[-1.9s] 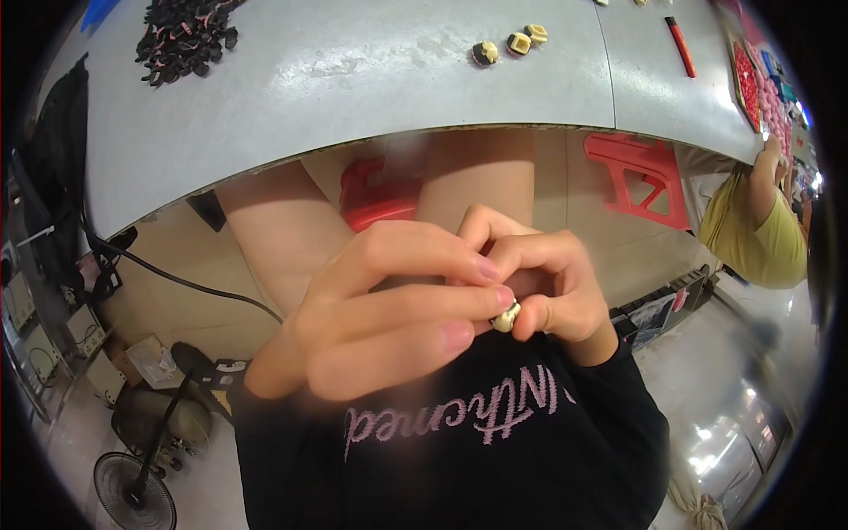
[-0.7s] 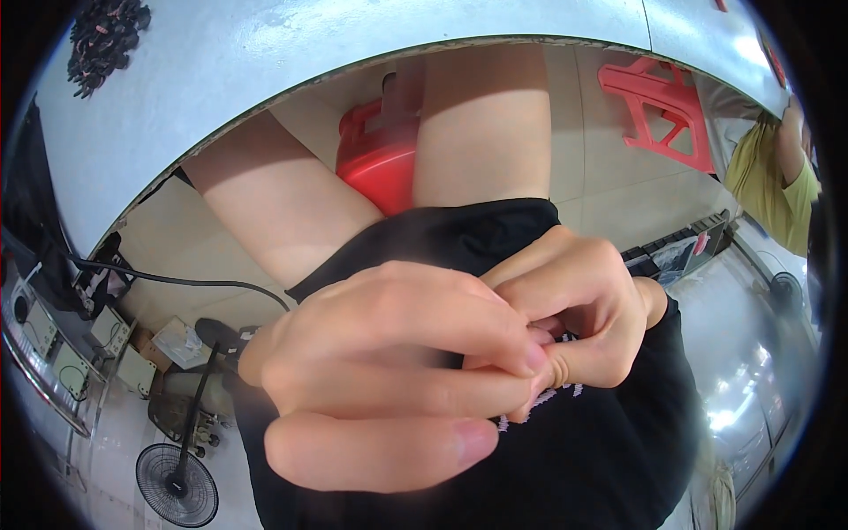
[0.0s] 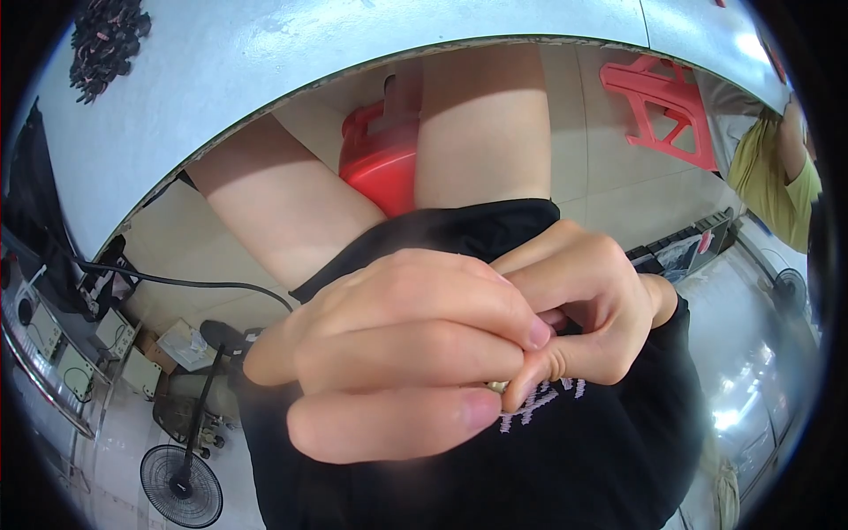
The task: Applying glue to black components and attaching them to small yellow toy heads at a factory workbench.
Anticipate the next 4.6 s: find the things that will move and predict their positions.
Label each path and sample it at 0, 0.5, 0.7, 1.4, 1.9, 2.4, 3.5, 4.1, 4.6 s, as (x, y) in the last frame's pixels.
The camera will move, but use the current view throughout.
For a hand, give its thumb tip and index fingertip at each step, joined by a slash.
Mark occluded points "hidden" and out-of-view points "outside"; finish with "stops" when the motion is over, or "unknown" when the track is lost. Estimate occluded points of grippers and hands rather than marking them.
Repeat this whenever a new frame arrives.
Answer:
yellow toy head with black hair: (498, 386) (493, 311) (479, 274) (499, 293) (518, 246) (526, 234) hidden outside outside
left hand: (520, 419)/(460, 402) (479, 376)/(477, 187) (495, 344)/(444, 122) (492, 303)/(459, 190) (515, 255)/(474, 185) (522, 245)/(477, 178) (463, 151)/(477, 102) (426, 174)/(449, 161) (455, 155)/(466, 146)
right hand: (506, 410)/(475, 352) (505, 316)/(471, 289) (518, 348)/(552, 193) (481, 312)/(480, 240) (499, 247)/(505, 188) (518, 222)/(515, 187) outside outside outside

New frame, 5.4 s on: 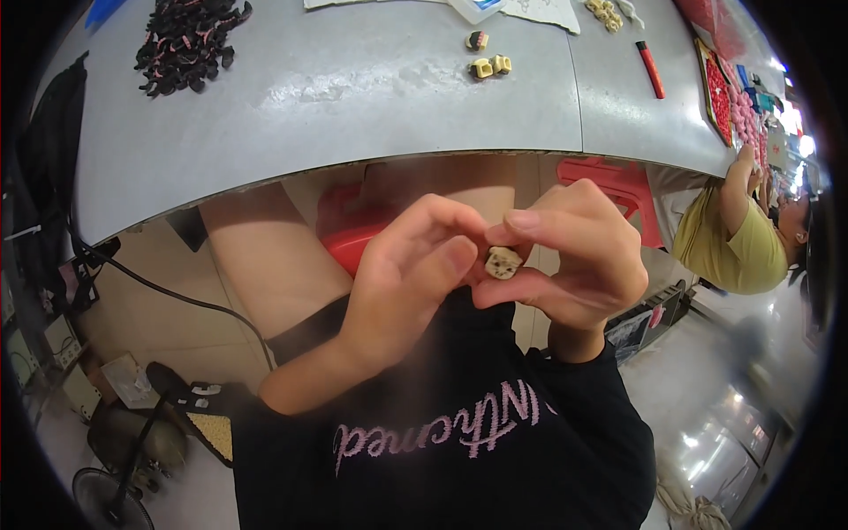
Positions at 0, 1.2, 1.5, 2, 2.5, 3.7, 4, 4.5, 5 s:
yellow toy head with black hair: (502, 262) (492, 305) (473, 267) (431, 200) (434, 202) (439, 206) (439, 205) (422, 202) hidden
yellow toy head with black hair: (501, 64) (501, 64) (501, 64) (508, 65) (526, 188) (528, 237) (560, 164) (479, 206) (481, 261)
left hand: (470, 252)/(479, 222) (482, 335)/(507, 288) (452, 276)/(500, 261) (418, 201)/(452, 183) (419, 203)/(452, 180) (424, 204)/(455, 186) (421, 202)/(454, 185) (414, 198)/(436, 179) (375, 256)/(412, 259)
right hand: (480, 287)/(510, 215) (487, 368)/(536, 270) (565, 188)/(560, 137) (506, 84)/(518, 54) (495, 202)/(549, 156) (476, 291)/(534, 209) (587, 185)/(562, 124) (455, 227)/(482, 179) (478, 280)/(468, 235)

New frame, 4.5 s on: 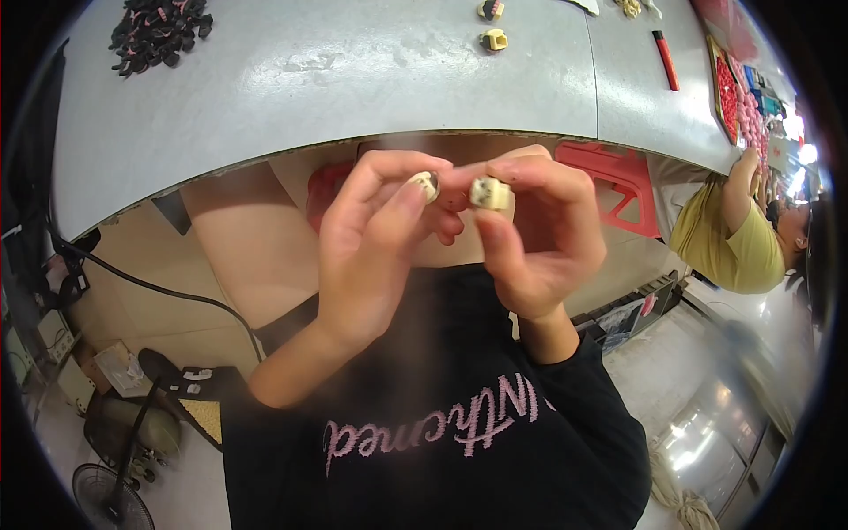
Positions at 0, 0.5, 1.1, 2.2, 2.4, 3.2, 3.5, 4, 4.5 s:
yellow toy head with black hair: (424, 187) hidden hidden hidden hidden (377, 194) (382, 197) (383, 206) (386, 203)
yellow toy head with black hair: (490, 195) (492, 260) (483, 290) hidden hidden hidden hidden hidden hidden
yellow toy head with black hair: (494, 40) (494, 40) (494, 40) (494, 40) (494, 40) (499, 43) (535, 131) (578, 311) (546, 326)
left hand: (415, 183)/(440, 161) (371, 254)/(414, 256) (495, 314)/(498, 253) (431, 280)/(497, 255) (434, 281)/(504, 253) (357, 175)/(396, 189) (358, 176)/(400, 188) (359, 189)/(407, 189) (362, 185)/(411, 190)
right hand: (461, 216)/(494, 164) (488, 279)/(478, 228) (478, 310)/(487, 249) (502, 294)/(468, 259) (501, 293)/(470, 260) (493, 61)/(516, 43) (494, 151)/(538, 93) (511, 330)/(592, 219) (478, 356)/(573, 239)

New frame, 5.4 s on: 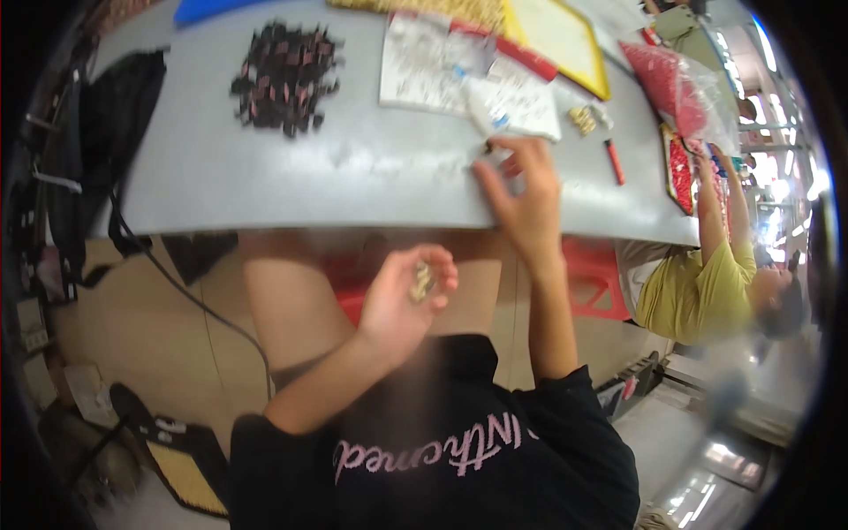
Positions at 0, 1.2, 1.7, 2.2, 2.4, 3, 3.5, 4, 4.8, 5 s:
left hand: (416, 251)/(444, 256) (609, 82)/(584, 75) (551, 33)/(537, 11) outside (318, 55)/(299, 29) (318, 33)/(307, 33) (344, 18)/(325, 24) (454, 122)/(439, 119) (435, 162)/(441, 147) (429, 177)/(441, 163)
right hand: (493, 169)/(505, 150) (743, 478)/(729, 479) unknown

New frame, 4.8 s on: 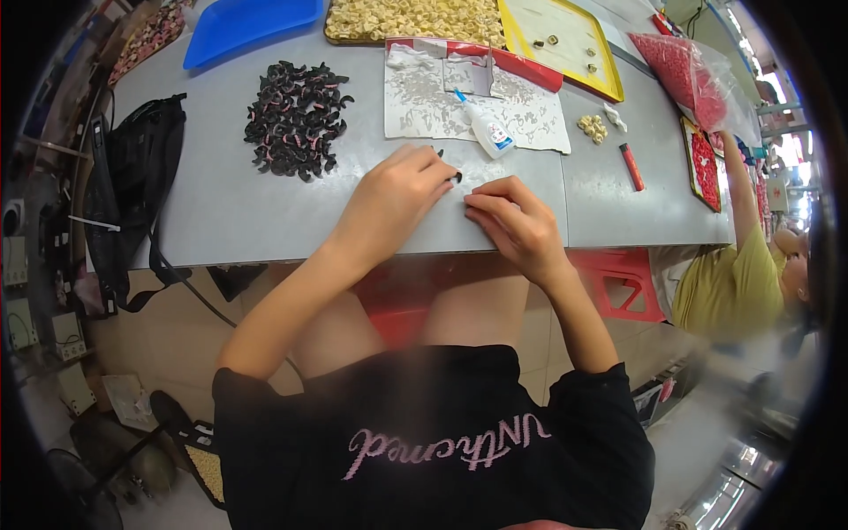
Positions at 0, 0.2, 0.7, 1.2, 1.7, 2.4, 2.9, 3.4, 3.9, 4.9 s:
glue bottle with blue nozzle: (488, 129) (488, 129) (488, 129) (488, 129) (488, 129) (488, 129) (493, 130) (569, 72) (567, 80) (599, 83)
black curved piece with pink trim: (457, 176) (462, 184) (462, 183) (476, 172) (473, 189) (490, 180) (486, 191) stops
left hand: (443, 188)/(447, 173) (439, 203)/(449, 188) (419, 215)/(446, 182) (439, 165)/(442, 152) (438, 171)/(464, 136) (436, 172)/(468, 132) (434, 171)/(465, 123) (450, 186)/(480, 178) (465, 194)/(490, 192) (440, 168)/(469, 140)
right hand: (477, 213)/(475, 202) (485, 214)/(491, 209) (488, 199)/(496, 185) (485, 181)/(486, 170) (507, 176)/(506, 163) (511, 189)/(498, 176) (485, 144)/(493, 114) (583, 78)/(567, 62) (582, 84)/(561, 66) (629, 88)/(595, 69)

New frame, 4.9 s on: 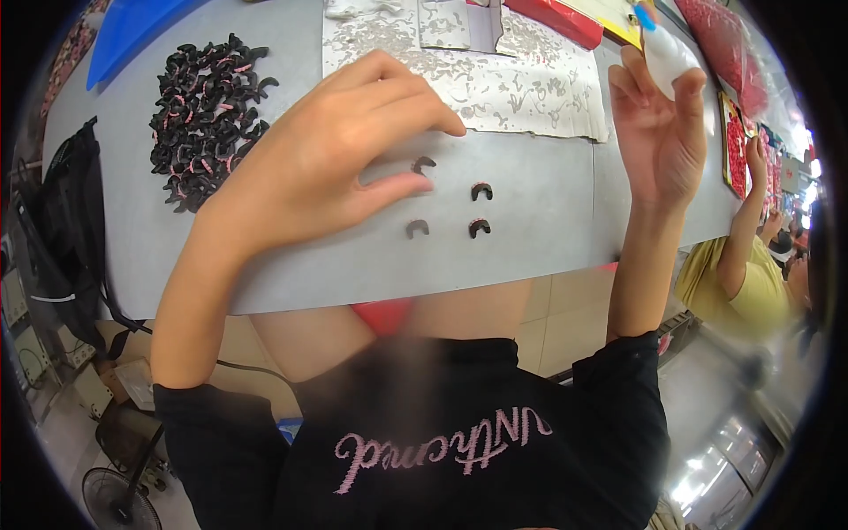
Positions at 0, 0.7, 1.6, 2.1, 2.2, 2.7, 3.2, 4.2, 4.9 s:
glue bottle with blue nozzle: (669, 60) (549, 67) (494, 93) (496, 94) (495, 95) (500, 96) (508, 93) (549, 125) (478, 182)
black curved piece with pink trim: (424, 164) (423, 161) (425, 162) (425, 162) (424, 162) (425, 163) (424, 162) hidden (402, 181)
left hand: (417, 173)/(462, 134) (419, 173)/(436, 107) (428, 175)/(437, 110) (437, 183)/(443, 120) (441, 187)/(448, 123) (453, 193)/(460, 129) (457, 194)/(458, 130) unknown
right hand: (711, 81)/(660, 34) (589, 52)/(550, 51) (528, 59)/(506, 68) (518, 54)/(508, 74) (516, 56)/(506, 75) (508, 48)/(522, 57) (518, 39)/(519, 48) (618, 94)/(550, 88) (523, 166)/(499, 141)

